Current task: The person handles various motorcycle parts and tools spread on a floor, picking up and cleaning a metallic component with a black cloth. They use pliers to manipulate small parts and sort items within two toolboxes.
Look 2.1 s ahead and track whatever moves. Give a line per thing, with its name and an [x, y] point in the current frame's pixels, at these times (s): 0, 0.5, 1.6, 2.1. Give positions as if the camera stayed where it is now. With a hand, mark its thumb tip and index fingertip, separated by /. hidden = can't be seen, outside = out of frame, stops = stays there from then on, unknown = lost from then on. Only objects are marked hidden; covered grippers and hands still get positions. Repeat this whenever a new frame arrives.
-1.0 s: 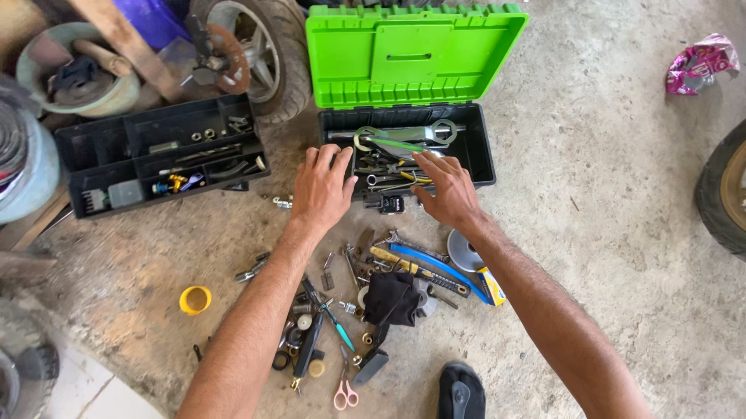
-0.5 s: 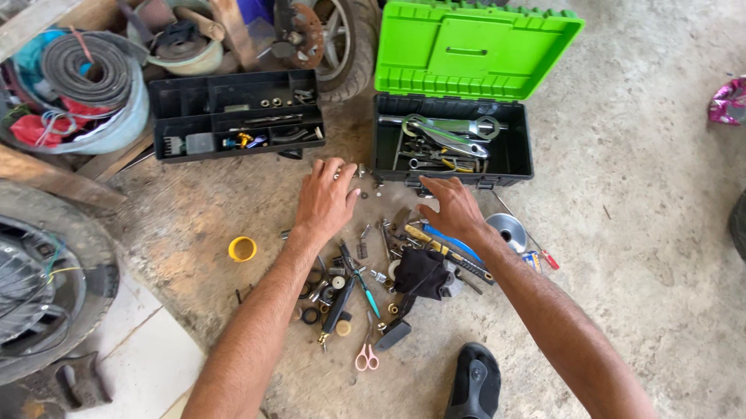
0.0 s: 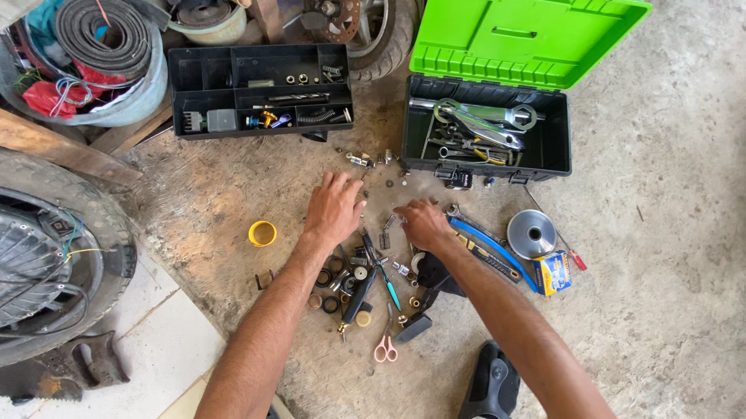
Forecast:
small grey ribbed metal piece: [385, 240] [385, 240] [360, 193] [354, 193]
short silver metal rod: [389, 221] [393, 224] [349, 220] hidden
left hand: [364, 205]/[356, 184] [370, 222]/[362, 201] [352, 194]/[355, 197] [345, 194]/[348, 195]
right hand: [402, 224]/[395, 209] [405, 221]/[400, 221] [382, 262]/[390, 259] [388, 262]/[396, 258]

